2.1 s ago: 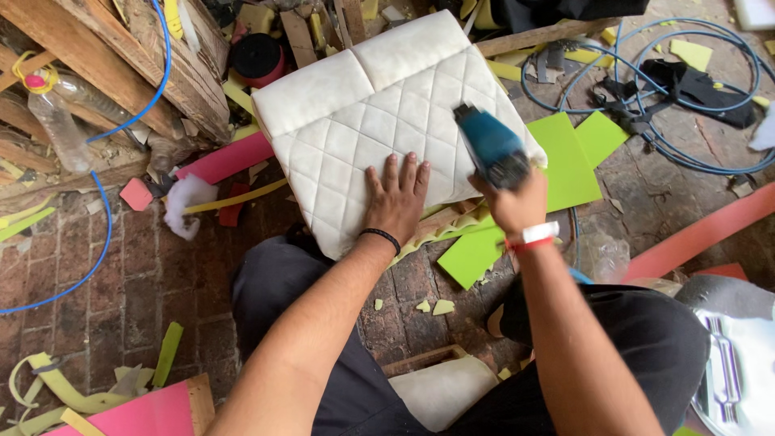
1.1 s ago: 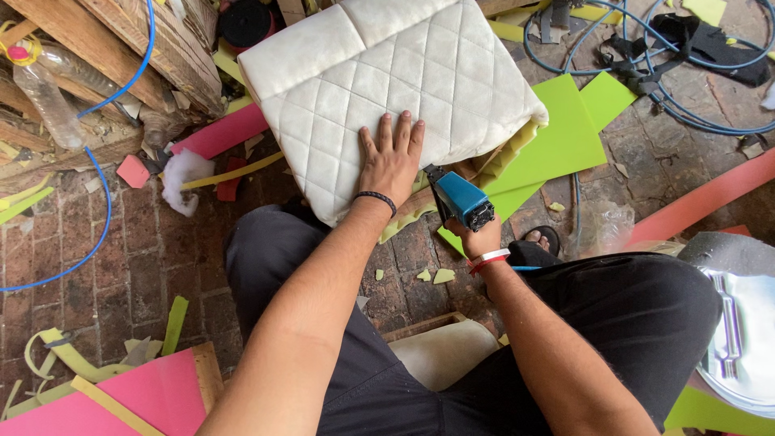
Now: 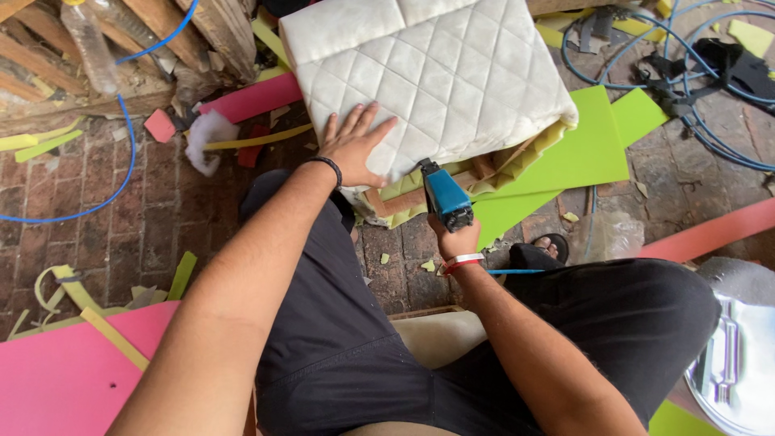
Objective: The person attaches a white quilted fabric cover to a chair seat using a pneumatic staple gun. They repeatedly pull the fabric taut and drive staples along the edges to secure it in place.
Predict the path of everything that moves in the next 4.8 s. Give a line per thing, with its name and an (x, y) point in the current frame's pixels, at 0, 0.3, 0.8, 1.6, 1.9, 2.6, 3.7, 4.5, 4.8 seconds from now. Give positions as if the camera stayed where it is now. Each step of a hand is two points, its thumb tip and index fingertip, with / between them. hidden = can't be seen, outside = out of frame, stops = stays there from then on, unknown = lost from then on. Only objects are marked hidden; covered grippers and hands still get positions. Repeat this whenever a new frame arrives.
blue pneumatic staple gun: (446, 197) (434, 203) (426, 208) (494, 197) (539, 185) (537, 180) (508, 182) (739, 141) (731, 283)
chair seat with white quilted cover: (424, 82) (427, 81) (423, 82) (425, 83) (433, 69) (438, 72) (439, 75) (422, 78) (420, 73)
left hand: (384, 188)/(395, 117) (374, 184)/(390, 116) (368, 193)/(389, 117) (429, 168)/(421, 107) (504, 121)/(505, 76) (492, 118)/(533, 91) (449, 145)/(492, 99) (449, 144)/(485, 101) (454, 152)/(484, 102)
right hand: (429, 218)/(439, 212) (416, 224)/(429, 214) (409, 230)/(422, 225) (475, 210)/(481, 208) (528, 192)/(532, 187) (532, 185)/(538, 171) (506, 188)/(514, 181) (736, 182)/(762, 170) (713, 313)/(757, 298)

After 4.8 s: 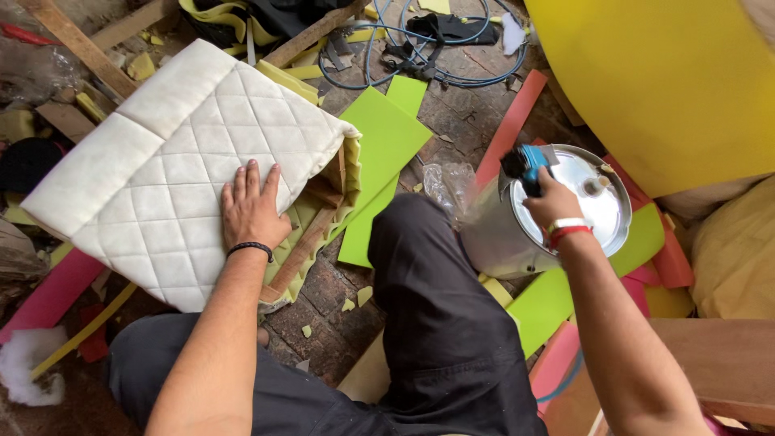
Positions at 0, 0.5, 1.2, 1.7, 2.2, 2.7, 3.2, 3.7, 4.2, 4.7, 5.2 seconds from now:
blue pneumatic staple gun: (529, 167) (540, 184) (546, 195) stops
chair seat with white quilted cover: (200, 176) (199, 176) (194, 176) (158, 199) (179, 148) (247, 110) (219, 177) (211, 187) (220, 180) (218, 175) (225, 179)
left hand: (282, 215)/(274, 164) (285, 218)/(270, 176) (126, 223)/(54, 232) (39, 292)/(75, 310) (80, 265)/(110, 268) (182, 207)/(208, 216) (126, 232)/(129, 251) (261, 269)/(217, 229) (238, 242)/(240, 243) (253, 254)/(255, 254) (280, 253)/(264, 254)
right hand: (524, 200)/(535, 173) (522, 199)/(534, 180) (280, 123)/(307, 96) (212, 116)/(241, 130) (196, 55)/(216, 62) (231, 123)/(247, 103) (292, 246)/(255, 187) (306, 276)/(256, 216) (266, 233)/(264, 207) (281, 235)/(274, 227) (296, 236)/(292, 237)

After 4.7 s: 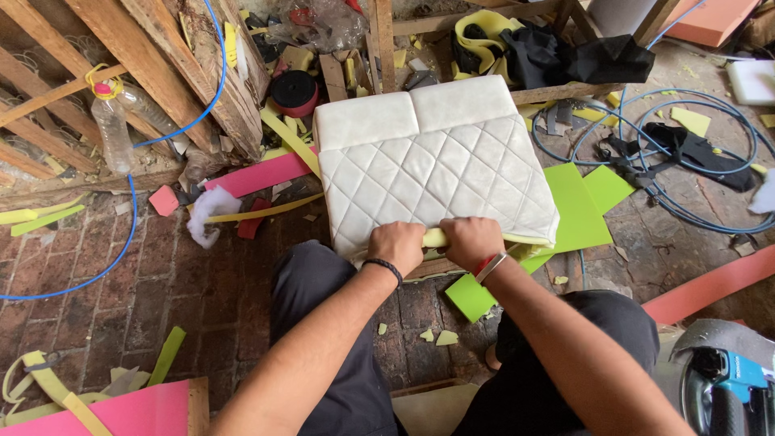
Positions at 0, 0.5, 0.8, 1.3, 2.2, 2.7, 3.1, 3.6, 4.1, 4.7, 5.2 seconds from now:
blue pneumatic staple gun: (733, 390) (733, 390) (733, 390) (733, 390) (733, 387) outside (469, 299) (440, 289) (456, 293) (492, 229) (466, 151)
chair seat with white quilted cover: (434, 170) (435, 175) (437, 168) (433, 166) (432, 174) (434, 174) (437, 171) (439, 170) (435, 169) (425, 174) (403, 142)
left hand: (416, 243)/(415, 244) (437, 257)/(422, 249) (441, 223)/(438, 185) (446, 245)/(459, 204) (437, 237)/(458, 206) (441, 243)/(459, 208) (438, 237)/(458, 206) (437, 232)/(458, 204) (433, 232)/(457, 203) (362, 235)/(338, 219) (346, 183)/(337, 147)
right hand: (444, 243)/(443, 234) (452, 251)/(449, 250) (449, 252)/(453, 249) (450, 246)/(451, 247) (697, 388)/(757, 413) (760, 371)/(771, 387) (489, 288)/(477, 282) (455, 272)/(459, 292) (467, 286)/(466, 294) (458, 232)/(463, 237) (415, 159)/(418, 165)

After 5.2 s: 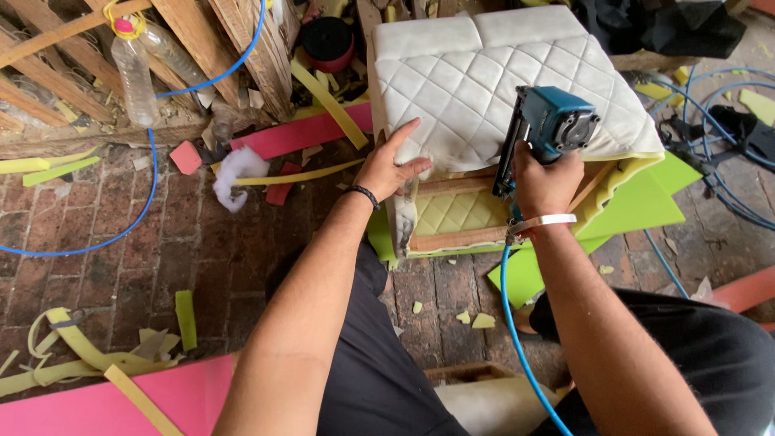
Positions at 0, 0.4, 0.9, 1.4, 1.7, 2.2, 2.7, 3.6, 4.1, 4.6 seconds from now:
blue pneumatic staple gun: (545, 131) (495, 142) (434, 174) (418, 174) (423, 178) (490, 158) (519, 141) (433, 178) (517, 141) (523, 151)
chair seat with white quilted cover: (503, 121) (493, 99) (493, 97) (492, 99) (491, 100) (493, 101) (500, 101) (496, 100) (498, 99) (507, 106)
left hand: (430, 165)/(417, 120) (420, 140)/(408, 97) (413, 147)/(404, 100) (401, 151)/(404, 104) (410, 148)/(404, 104) (419, 151)/(404, 104) (418, 146)/(406, 110) (408, 131)/(405, 106) (416, 125)/(383, 105) (456, 150)/(444, 103)
right hand: (521, 144)/(522, 151) (478, 160)/(485, 151) (426, 200)/(438, 198) (418, 202)/(427, 193) (421, 204)/(431, 197) (473, 185)/(481, 170) (502, 164)/(504, 158) (425, 206)/(433, 208) (498, 160)/(504, 149) (498, 174)/(504, 162)

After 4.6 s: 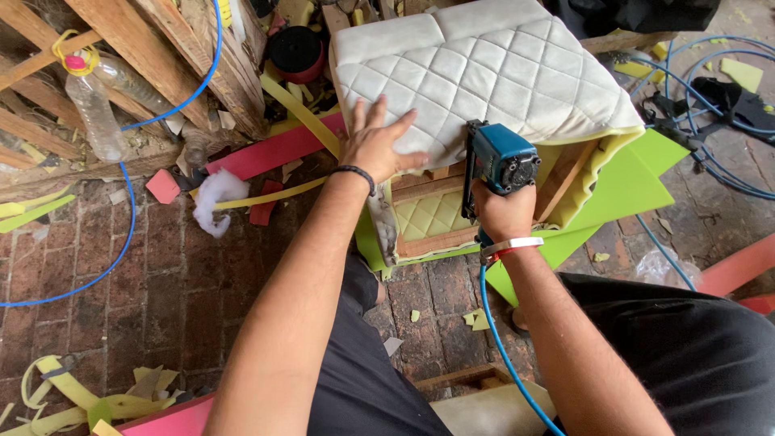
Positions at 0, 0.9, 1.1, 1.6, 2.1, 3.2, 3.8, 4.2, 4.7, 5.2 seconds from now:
blue pneumatic staple gun: (498, 162) (468, 189) (448, 189) (432, 196) (421, 202) (534, 184) (654, 193) (584, 151) (567, 134) (570, 138)
chair seat with white quilted cover: (478, 111) (475, 104) (475, 107) (471, 107) (471, 112) (478, 112) (486, 147) (480, 151) (487, 139) (486, 141)
left hand: (430, 162)/(414, 114) (400, 161)/(423, 114) (399, 160)/(425, 114) (398, 184)/(416, 123) (387, 182)/(414, 120) (402, 194)/(413, 126) (430, 250)/(435, 183) (463, 228)/(450, 181) (435, 149)/(415, 114) (516, 213)/(497, 151)
right hand: (476, 185)/(481, 171) (448, 211)/(456, 201) (431, 211)/(438, 213) (416, 219)/(424, 220) (405, 223)/(414, 225) (513, 204)/(516, 191) (634, 200)/(636, 195) (573, 186)/(587, 129) (547, 169)/(556, 124) (549, 172)/(558, 127)

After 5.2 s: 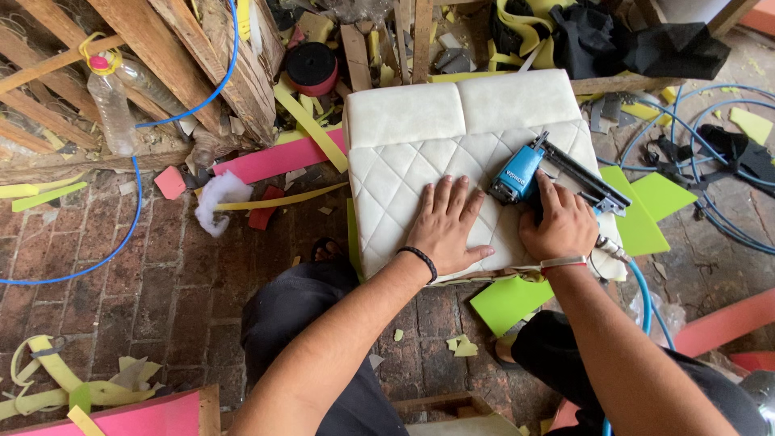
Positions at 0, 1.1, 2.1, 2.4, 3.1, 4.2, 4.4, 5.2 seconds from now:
blue pneumatic staple gun: (551, 182) (725, 284) outside outside outside outside outside (632, 332)
chair seat with white quilted cover: (470, 176) (478, 189) (502, 198) (497, 191) (494, 181) (488, 188) (486, 188) (495, 192)
left hand: (492, 249)/(479, 186) (472, 255)/(520, 233) (508, 291)/(536, 237) (555, 289)/(598, 229) (617, 269)/(625, 211) (604, 267)/(621, 202) stops
right hand: (528, 212)/(539, 170) (709, 277)/(713, 281) outside (651, 253)/(604, 251) (634, 252)/(603, 250) outside outside (625, 322)/(619, 320)

